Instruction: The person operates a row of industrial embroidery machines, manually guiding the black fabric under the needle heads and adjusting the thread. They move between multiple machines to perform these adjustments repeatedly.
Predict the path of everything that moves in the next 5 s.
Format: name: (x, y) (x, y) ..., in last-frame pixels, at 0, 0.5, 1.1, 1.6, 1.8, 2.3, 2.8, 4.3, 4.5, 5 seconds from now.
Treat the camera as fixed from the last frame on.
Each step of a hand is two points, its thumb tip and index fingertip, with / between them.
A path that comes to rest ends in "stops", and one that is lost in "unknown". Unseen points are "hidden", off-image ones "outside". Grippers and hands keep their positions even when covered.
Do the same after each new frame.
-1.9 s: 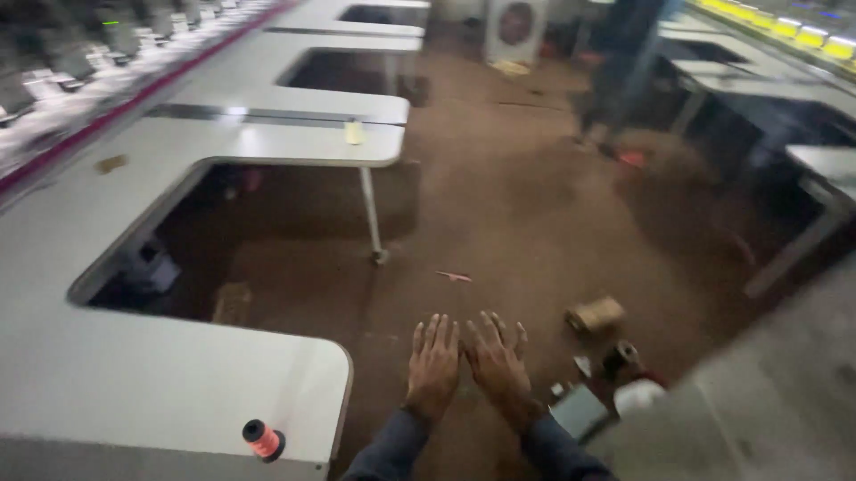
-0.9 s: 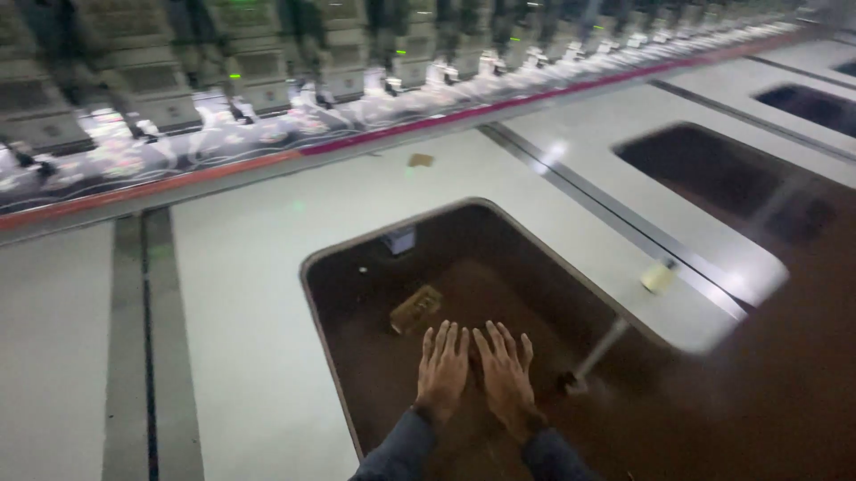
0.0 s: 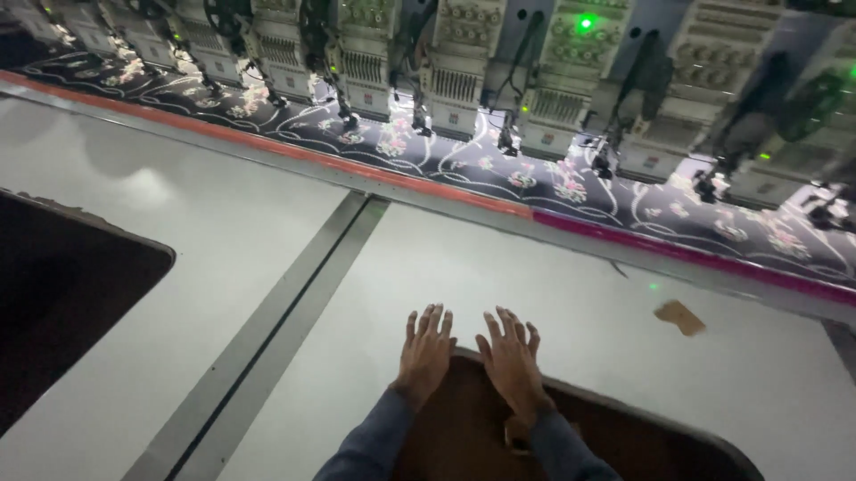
left hand: (451, 339)/(449, 312) (455, 245)/(447, 228) (432, 176)/(427, 159) (411, 140)/(408, 143) (411, 123)/(408, 119) (410, 128)/(410, 124) (410, 126)/(406, 117) (500, 159)/(499, 150) (501, 141)/(504, 140) (508, 135)/(508, 138)
right hand: (479, 336)/(486, 314) (473, 228)/(476, 219) (438, 163)/(442, 154) (424, 143)/(427, 140) (423, 130)/(426, 136) (420, 132)/(422, 132) (424, 139)/(424, 143) (512, 145)/(513, 150) (511, 152)/(514, 152) (511, 161)/(514, 158)

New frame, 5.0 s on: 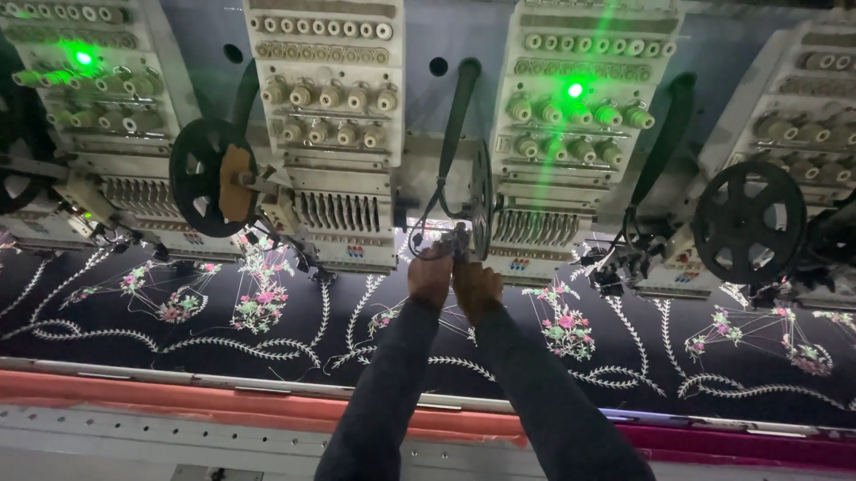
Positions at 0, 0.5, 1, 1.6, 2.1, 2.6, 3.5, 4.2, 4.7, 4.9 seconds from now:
black sequin feeder attachment: (455, 246) (452, 254) (465, 275) stops
left hand: (446, 248)/(447, 251) (440, 268)/(432, 261) (474, 325)/(475, 305) (586, 313)/(565, 307) (589, 264)/(577, 272) (580, 258)/(583, 263) (571, 273)/(575, 276) (607, 383)/(596, 358) (648, 395)/(644, 381) (684, 382)/(679, 375)
right hand: (459, 288)/(463, 278) (465, 279)/(469, 284) (504, 324)/(511, 315) (624, 320)/(624, 310) (610, 285)/(607, 288) (610, 281)/(610, 284) (586, 291)/(592, 283) (642, 383)/(635, 362) (694, 389)/(689, 378) (717, 373)/(709, 368)

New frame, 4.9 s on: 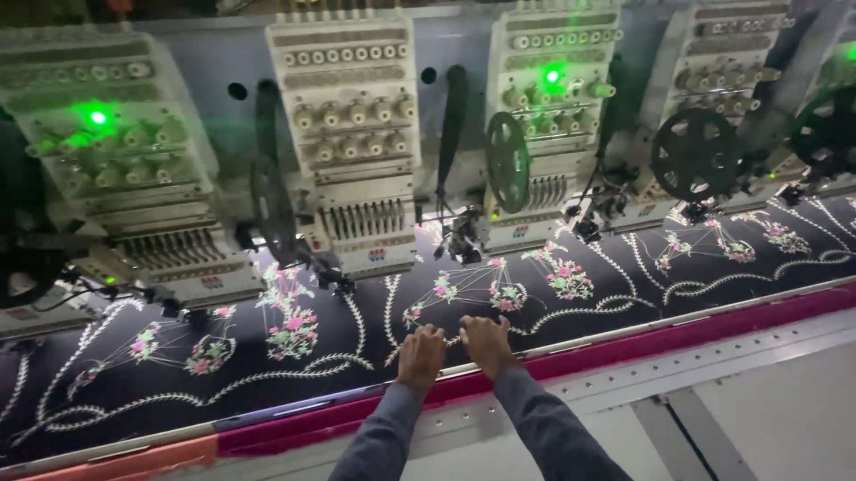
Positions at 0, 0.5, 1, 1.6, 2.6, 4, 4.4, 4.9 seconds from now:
left hand: (443, 345)/(441, 339) (452, 260)/(447, 263) (450, 251)/(446, 257) (459, 255)/(454, 259) (467, 375)/(463, 353) outside unknown
right hand: (460, 329)/(460, 326) (472, 281)/(472, 272) (471, 254)/(472, 252) (478, 261)/(481, 257) (473, 372)/(478, 349) outside unknown

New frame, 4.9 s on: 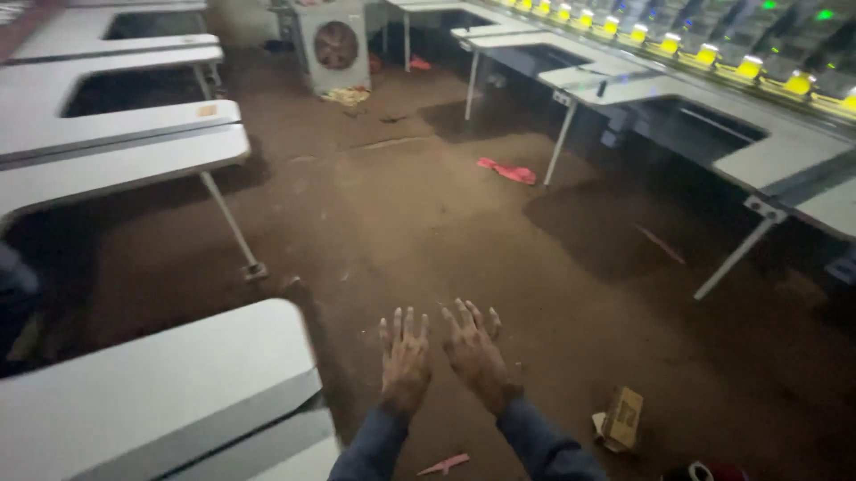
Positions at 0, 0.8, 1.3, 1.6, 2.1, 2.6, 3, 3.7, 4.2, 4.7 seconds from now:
left hand: (415, 360)/(423, 316) (362, 284)/(356, 256) outside outside outside unknown
right hand: (447, 342)/(442, 308) (392, 261)/(380, 237) outside outside outside unknown

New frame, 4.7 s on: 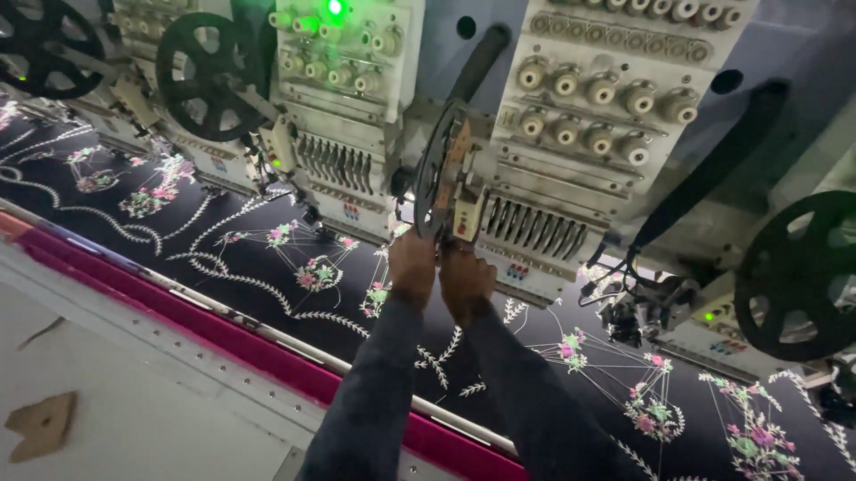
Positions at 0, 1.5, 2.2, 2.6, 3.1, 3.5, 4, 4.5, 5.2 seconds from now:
black sequin feeder attachment: (441, 246) (449, 271) stops
black sequin feeder attachment: (622, 318) (622, 318) (622, 318) (619, 294) (627, 299) (616, 308) (619, 333) stops
left hand: (433, 232)/(423, 234) (539, 375)/(548, 354) (581, 323)/(574, 310) (586, 313)/(579, 298) (586, 309)/(585, 316) (565, 328)/(561, 332) (614, 382)/(617, 365) outside/(733, 458) (756, 448)/(746, 428)
right hand: (446, 266)/(452, 267) (551, 401)/(548, 394) (606, 353)/(609, 339) (612, 337)/(611, 314) (616, 333)/(611, 333) (613, 344)/(610, 349) (635, 394)/(640, 390) outside outside/(855, 461)

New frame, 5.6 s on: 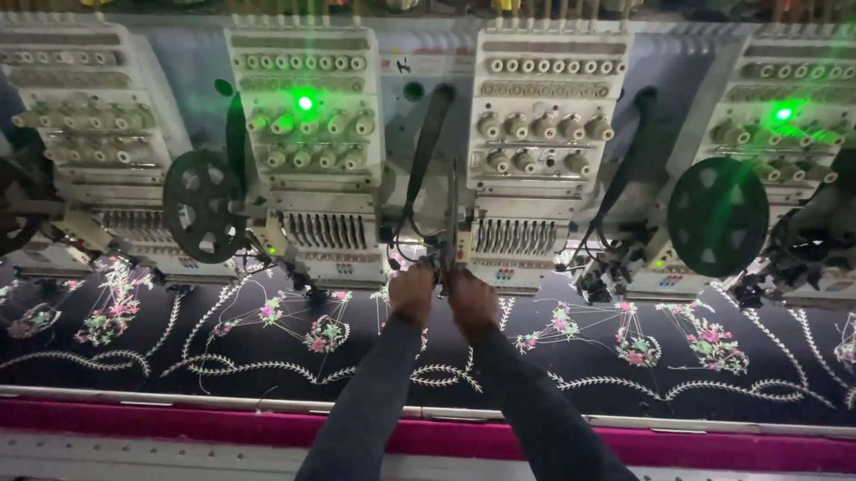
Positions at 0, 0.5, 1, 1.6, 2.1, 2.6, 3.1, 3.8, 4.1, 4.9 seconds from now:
black sequin feeder attachment: (440, 263) (437, 258) (446, 285) (446, 285) (446, 285) (446, 285) (446, 285) (446, 285) hidden hidden
left hand: (427, 276)/(425, 274) (426, 263)/(426, 270) (446, 303)/(450, 294) (541, 350)/(540, 343) (571, 285)/(564, 290) (565, 287)/(563, 293) (562, 344)/(571, 316) outside outside unknown
right hand: (448, 284)/(454, 285) (454, 299)/(457, 292) (463, 311)/(469, 308) (576, 366)/(580, 363) (601, 298)/(599, 293) (587, 303)/(602, 295) (585, 333)/(591, 329) outside outside unknown

